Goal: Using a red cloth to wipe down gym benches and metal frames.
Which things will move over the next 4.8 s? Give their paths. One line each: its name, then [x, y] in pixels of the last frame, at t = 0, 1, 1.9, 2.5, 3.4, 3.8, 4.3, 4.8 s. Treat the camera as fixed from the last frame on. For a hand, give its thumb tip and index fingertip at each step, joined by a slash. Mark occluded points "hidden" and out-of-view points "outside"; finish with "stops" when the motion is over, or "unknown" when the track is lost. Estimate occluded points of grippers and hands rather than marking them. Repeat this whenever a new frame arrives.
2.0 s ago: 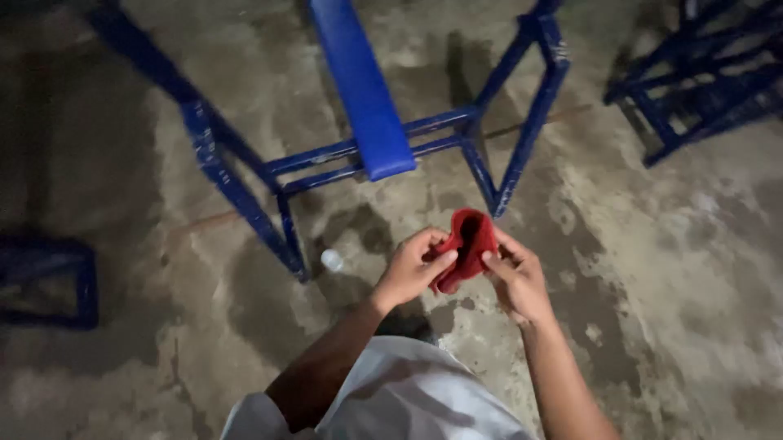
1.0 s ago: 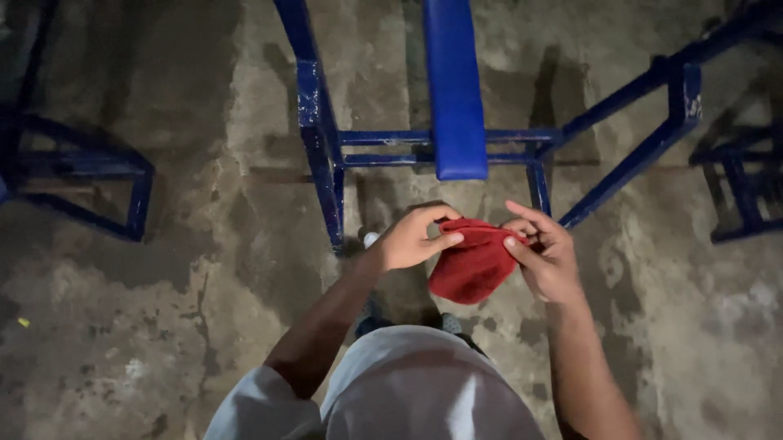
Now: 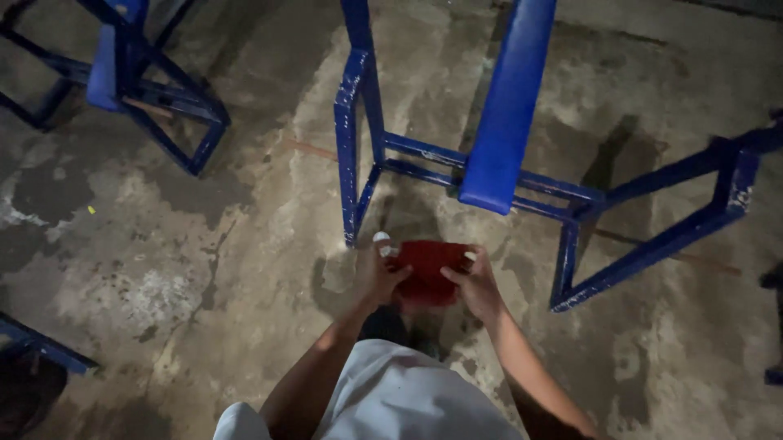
red cloth: [428, 271] [427, 178] [459, 64] [397, 119] [224, 132] [160, 84] [134, 9] outside
left hand: [409, 269]/[389, 240] [414, 163]/[413, 152] [443, 97]/[440, 101] [384, 137]/[381, 133] [205, 161]/[204, 157] [147, 112]/[149, 110] [119, 17]/[132, 18] outside
right hand: [443, 271]/[457, 245] [441, 170]/[442, 172] [460, 61]/[453, 60] [398, 116]/[390, 106] [222, 120]/[230, 110] [158, 67]/[163, 69] [134, 0]/[144, 3] outside

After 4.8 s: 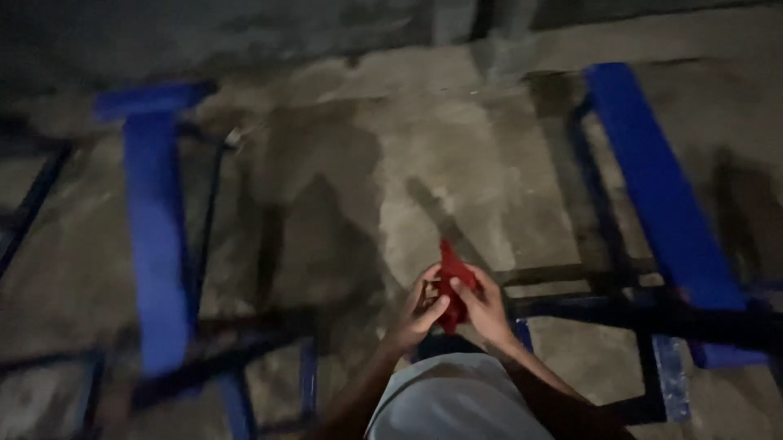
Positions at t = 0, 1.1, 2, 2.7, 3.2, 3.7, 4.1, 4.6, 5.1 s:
red cloth: [453, 284] [545, 160] [745, 131] outside outside [682, 244] [694, 256] [696, 255] [745, 229]
left hand: [443, 295]/[441, 264] [539, 154]/[546, 154] [745, 113]/[712, 147] [747, 117]/[752, 148] [722, 139]/[725, 164] [717, 132]/[714, 159] [693, 155]/[684, 180] [724, 238]/[711, 266] [760, 239]/[739, 259]
right hand: [458, 280]/[457, 267] [593, 169]/[590, 160] [737, 103]/[777, 129] outside [758, 244]/[778, 244] [684, 253]/[693, 256] [673, 258]/[702, 261] [674, 248]/[701, 260] [737, 187]/[765, 217]

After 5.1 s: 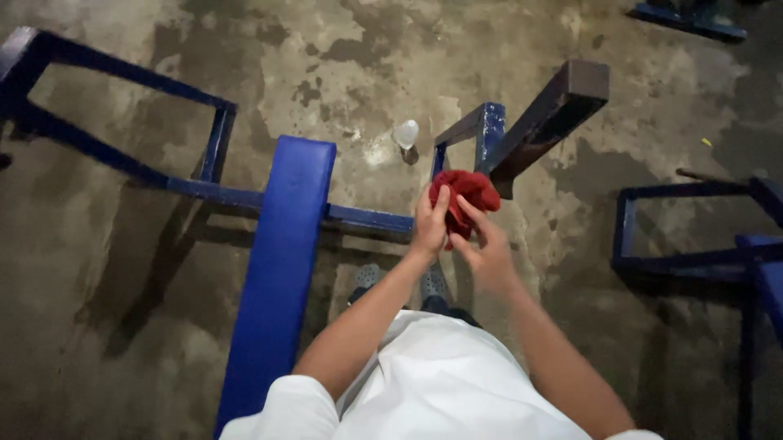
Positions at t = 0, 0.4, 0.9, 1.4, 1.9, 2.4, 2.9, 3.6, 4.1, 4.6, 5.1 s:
red cloth: [464, 198] [524, 134] [499, 151] [473, 182] [472, 181] [446, 215] [436, 239] [429, 228] [425, 231] [472, 208] [494, 203]
left hand: [443, 187]/[454, 180] [517, 138]/[516, 97] [485, 153]/[498, 141] [474, 192]/[466, 174] [464, 187]/[461, 168] [437, 220]/[441, 203] [426, 237]/[435, 227] [419, 224]/[427, 214] [383, 238]/[398, 229] [381, 245]/[396, 236] [382, 253]/[396, 244]
right hand: [452, 239]/[459, 200] [485, 266]/[505, 239] [482, 291]/[497, 268] [489, 281]/[491, 257] [471, 254]/[471, 228] [425, 246]/[460, 214] [408, 267]/[452, 242] [406, 259]/[435, 245] [418, 243]/[427, 236] [473, 214]/[479, 208] [491, 213]/[503, 214]

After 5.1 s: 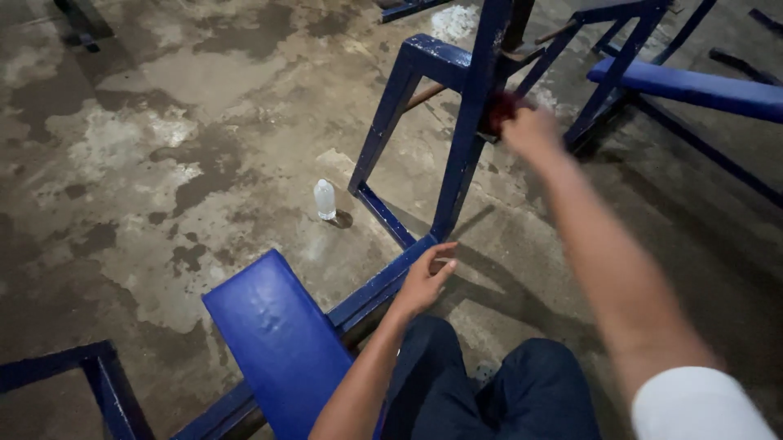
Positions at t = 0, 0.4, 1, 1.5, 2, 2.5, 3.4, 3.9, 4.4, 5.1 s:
red cloth: [499, 114] [513, 104] [476, 48] [439, 165] [444, 167] [490, 118] [446, 241] [427, 235] [363, 292] [343, 308]
left hand: [456, 265]/[455, 245] [463, 270]/[464, 251] [408, 267]/[403, 250] [364, 301]/[361, 290] [380, 286]/[367, 280] [381, 279]/[363, 283] [380, 277]/[364, 284] [355, 295]/[352, 287] [326, 303]/[329, 292] [325, 299]/[328, 289]
right hand: [508, 122]/[516, 115] [520, 118]/[528, 110] [489, 67]/[486, 62] [454, 187]/[454, 186] [444, 184]/[456, 161] [488, 148]/[486, 141] [427, 249]/[435, 246] [423, 251]/[422, 238] [374, 296]/[369, 294] [357, 314]/[347, 311]

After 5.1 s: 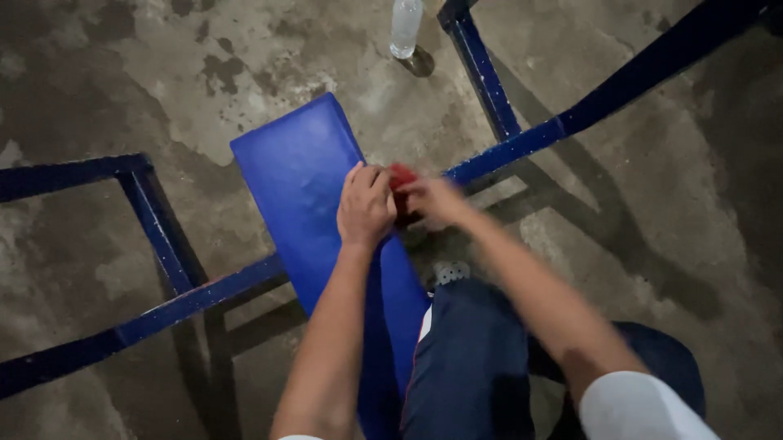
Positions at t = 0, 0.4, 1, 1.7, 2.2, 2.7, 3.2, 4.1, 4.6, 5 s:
red cloth: [403, 189] [429, 163] [510, 150] [483, 162] [543, 126] [510, 153] [480, 178] [421, 197] [421, 202] [550, 143]
right hand: [419, 202]/[406, 195] [416, 198]/[417, 179] [450, 169]/[462, 174] [430, 178]/[429, 177] [501, 147]/[526, 127] [575, 125]/[544, 112] [538, 141]/[491, 135] [453, 163]/[415, 168] [443, 170]/[416, 178] [574, 120]/[560, 116]

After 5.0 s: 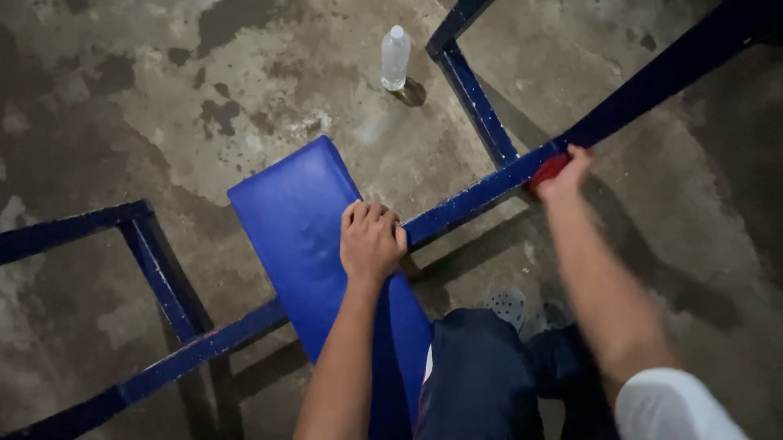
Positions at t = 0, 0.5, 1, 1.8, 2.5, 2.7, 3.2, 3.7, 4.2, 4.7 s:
red cloth: [548, 170] [487, 216] [515, 208] [574, 167] [543, 174] [567, 159] [511, 182] [516, 173] [480, 192] [495, 181]
left hand: [399, 224]/[395, 220] [403, 220]/[399, 217] [418, 216]/[412, 206] [480, 201]/[457, 190] [474, 203]/[450, 197] [479, 200]/[455, 196] [479, 204]/[456, 203] [497, 201]/[468, 184] [490, 202]/[459, 184] [483, 200]/[452, 185]
right hand: [571, 147]/[557, 143] [504, 196]/[497, 187] [532, 198]/[518, 195] [584, 169]/[595, 161] [552, 174]/[568, 160] [565, 163]/[578, 146] [515, 184]/[533, 167] [513, 177]/[533, 162] [461, 203]/[460, 197] [483, 185]/[485, 183]

